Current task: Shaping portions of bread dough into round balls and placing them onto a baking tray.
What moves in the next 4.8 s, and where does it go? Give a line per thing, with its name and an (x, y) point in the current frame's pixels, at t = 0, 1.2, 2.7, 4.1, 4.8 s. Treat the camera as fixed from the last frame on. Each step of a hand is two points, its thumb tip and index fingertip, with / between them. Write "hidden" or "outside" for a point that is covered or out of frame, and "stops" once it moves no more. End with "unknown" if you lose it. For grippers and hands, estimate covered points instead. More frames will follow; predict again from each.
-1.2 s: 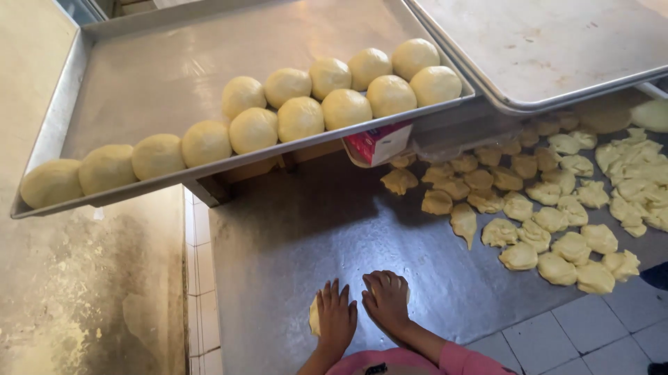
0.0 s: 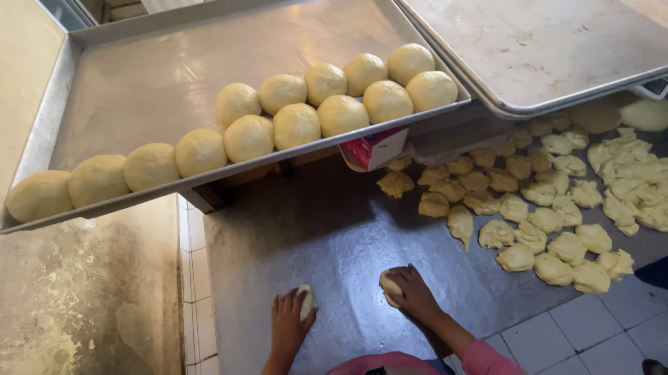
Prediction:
pale yellow dough ball: (300, 303) (322, 301) (324, 299) (322, 314) (322, 310)
pale yellow dough ball: (394, 288) hidden (372, 283) hidden (377, 295)
left hand: (316, 311)/(304, 290) (344, 284)/(340, 273) (348, 285)/(345, 280) (344, 325)/(341, 314) (334, 324)/(331, 307)
right hand: (386, 294)/(386, 277) (345, 282)/(346, 273) (345, 285)/(348, 278) (359, 317)/(360, 314) (369, 316)/(369, 294)

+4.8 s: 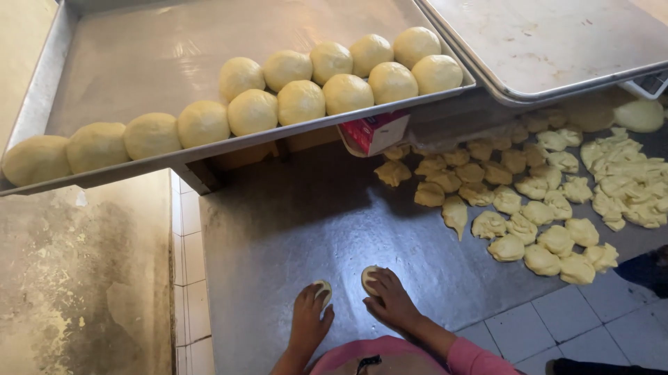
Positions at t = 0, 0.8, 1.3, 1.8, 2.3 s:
pale yellow dough ball: (318, 294) (318, 301) (324, 269) (325, 300) (313, 288)
pale yellow dough ball: (374, 281) (379, 285) (375, 255) (377, 285) (378, 272)
left hand: (330, 309)/(328, 292) (327, 311)/(326, 293) (337, 264)/(331, 255) (351, 290)/(349, 286) (321, 292)/(316, 278)
right hand: (365, 302)/(366, 280) (371, 299)/(372, 284) (361, 254)/(366, 250) (353, 291)/(352, 286) (372, 277)/(370, 272)

